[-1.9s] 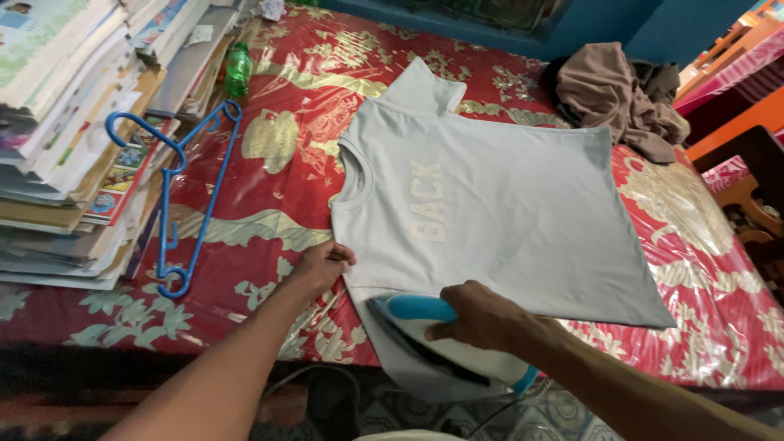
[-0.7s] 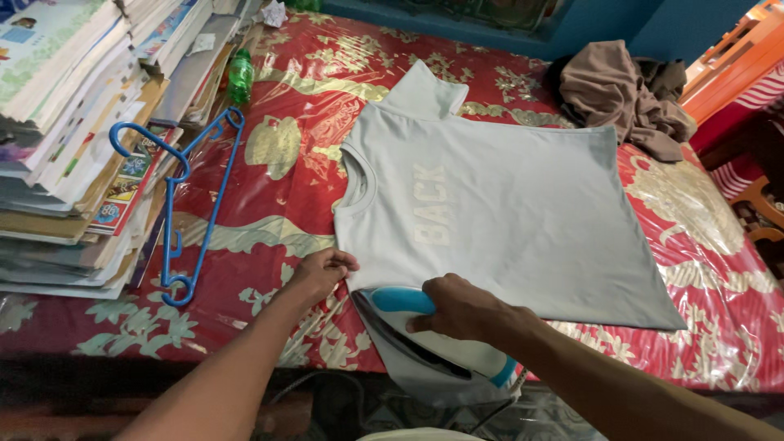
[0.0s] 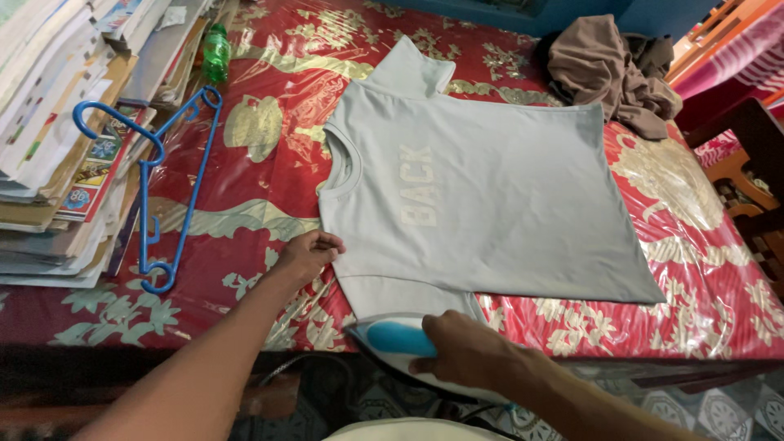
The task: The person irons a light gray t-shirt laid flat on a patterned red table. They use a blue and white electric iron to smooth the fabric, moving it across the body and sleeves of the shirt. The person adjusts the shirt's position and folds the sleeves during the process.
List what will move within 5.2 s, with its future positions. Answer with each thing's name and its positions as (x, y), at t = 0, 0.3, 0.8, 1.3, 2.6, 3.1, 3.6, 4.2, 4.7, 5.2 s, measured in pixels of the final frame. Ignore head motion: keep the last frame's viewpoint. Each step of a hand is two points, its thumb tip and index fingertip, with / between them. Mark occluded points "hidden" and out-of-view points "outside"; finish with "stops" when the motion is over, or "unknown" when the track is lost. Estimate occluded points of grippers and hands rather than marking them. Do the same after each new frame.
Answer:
blue and white electric iron: (429, 358) (449, 388) (472, 340) (467, 369) (491, 381) (638, 315) (679, 273) (658, 330) stops
left hand: (336, 252)/(340, 245) (336, 251)/(339, 243) (338, 251)/(342, 245) (337, 250)/(341, 243) (336, 256)/(319, 249) (346, 274)/(317, 267) (349, 281)/(334, 283) (334, 267)/(315, 266) (347, 273)/(328, 259) (353, 270)/(344, 255)
right hand: (413, 373)/(438, 348) (429, 386)/(450, 360) (451, 338)/(477, 321) (456, 381)/(481, 360) (485, 389)/(500, 361) (664, 296)/(656, 324) (723, 273)/(690, 293) (651, 338)/(645, 341) (583, 367)/(584, 375) (473, 293)/(475, 271)

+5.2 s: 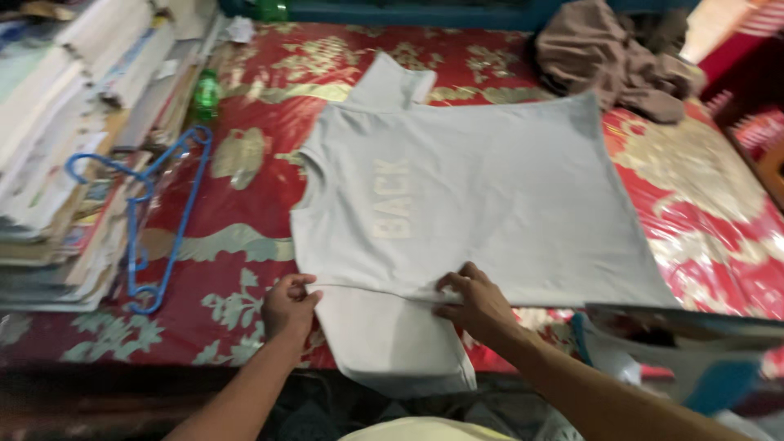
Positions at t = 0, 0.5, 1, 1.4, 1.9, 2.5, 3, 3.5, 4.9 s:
blue and white electric iron: (676, 355) (676, 355) (676, 355) (676, 355) (676, 355) (676, 355) (676, 355) (662, 347) (387, 274)
left hand: (321, 293)/(312, 279) (320, 243)/(310, 231) (333, 232)/(324, 223) (331, 235)/(322, 223) (329, 241)/(311, 223) (378, 263)/(373, 255) (400, 244)/(413, 255) (418, 242)/(429, 260) (326, 234)/(316, 237)
right hand: (438, 310)/(442, 286) (442, 257)/(445, 257) (424, 256)/(432, 246) (428, 258)/(436, 255) (431, 265)/(441, 252) (435, 297)/(448, 281) (569, 419)/(582, 430) (648, 362)/(694, 365) (369, 274)/(387, 257)

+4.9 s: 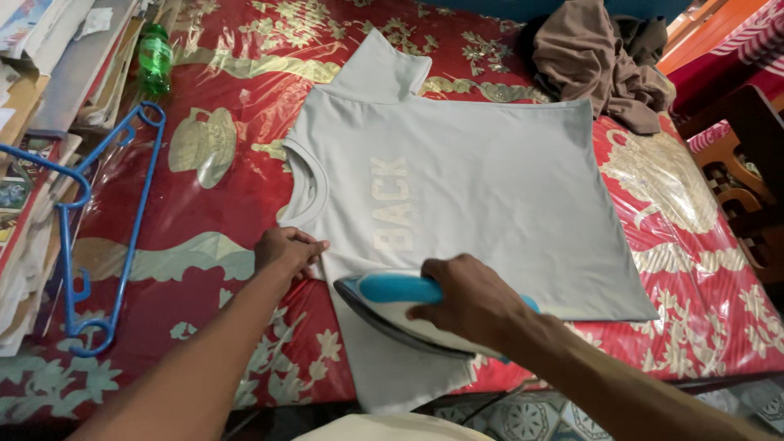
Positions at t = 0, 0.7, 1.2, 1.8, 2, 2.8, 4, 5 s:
blue and white electric iron: (426, 314) (376, 292) (380, 318) (385, 349) (388, 363) (373, 304) (395, 365) (390, 349)
right hand: (412, 318)/(428, 294) (373, 296)/(391, 284) (375, 331)/(391, 312) (391, 373)/(404, 349) (392, 368)/(409, 345) (370, 305)/(391, 292) (394, 359)/(415, 345) (391, 355)/(414, 342)

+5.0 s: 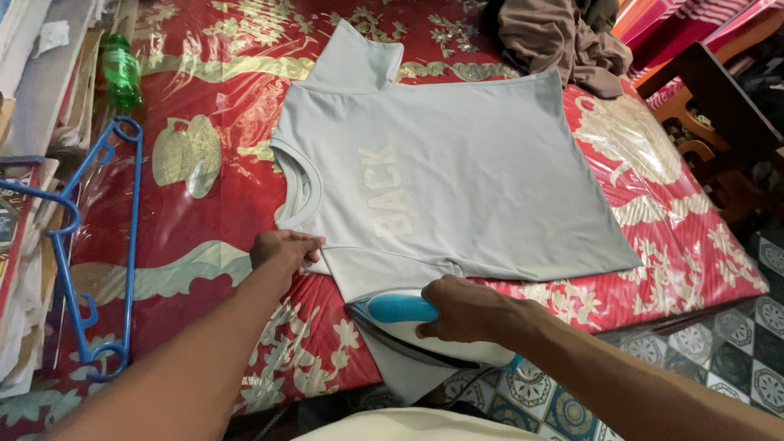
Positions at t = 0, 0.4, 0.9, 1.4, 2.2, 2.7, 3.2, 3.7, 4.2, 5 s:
blue and white electric iron: (429, 328) (426, 342) (430, 374) (443, 387) (455, 304) (471, 333) (473, 353) (406, 294) (407, 301) (421, 340)
right hand: (420, 335)/(438, 321) (423, 359)/(440, 338) (421, 397)/(439, 374) (439, 416)/(446, 391) (436, 302)/(451, 287) (458, 340)/(472, 325) (456, 360)/(473, 334) (373, 286)/(414, 289) (377, 301)/(415, 294) (405, 358)/(436, 340)

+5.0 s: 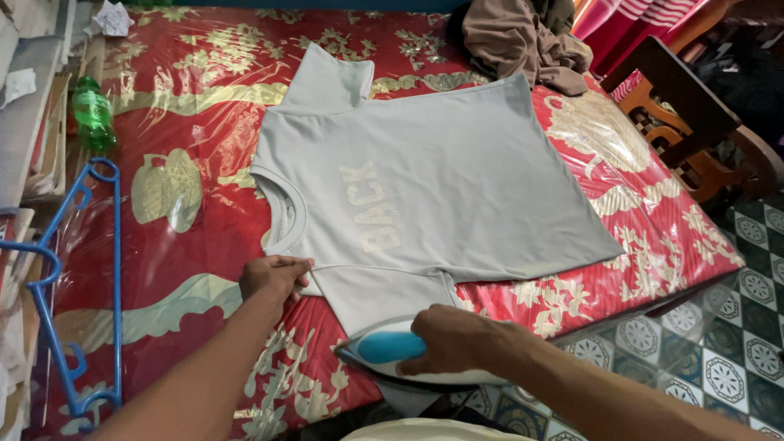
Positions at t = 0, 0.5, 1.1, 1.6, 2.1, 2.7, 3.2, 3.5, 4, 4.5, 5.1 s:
blue and white electric iron: (416, 353) (430, 381) (445, 399) (462, 417) (438, 318) (450, 357) (429, 327) (406, 304) (404, 315) (392, 308) (396, 307)
right hand: (402, 373)/(431, 352) (419, 419)/(440, 389) outside/(448, 417) outside/(464, 424) (424, 333)/(444, 317) (434, 370)/(457, 353) (403, 331)/(430, 315) (380, 307)/(413, 297) (372, 315)/(410, 306) (363, 308)/(401, 304) (371, 313)/(402, 303)

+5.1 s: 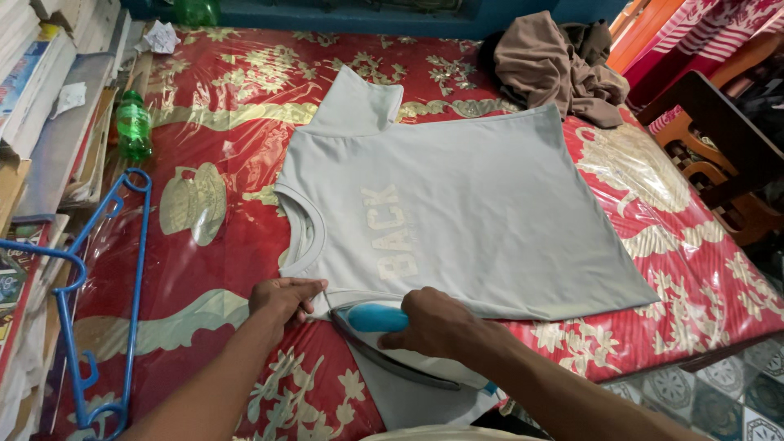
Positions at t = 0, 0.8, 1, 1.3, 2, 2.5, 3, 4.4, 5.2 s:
blue and white electric iron: (410, 343) (407, 336) (408, 339) (408, 343) (408, 342) (408, 341) (407, 346) outside (460, 361)
right hand: (383, 347)/(417, 338) (381, 343)/(412, 333) (381, 345)/(411, 334) (379, 345)/(412, 335) (377, 340)/(411, 334) (378, 341)/(416, 336) (378, 344)/(414, 339) outside (433, 361)/(466, 351)

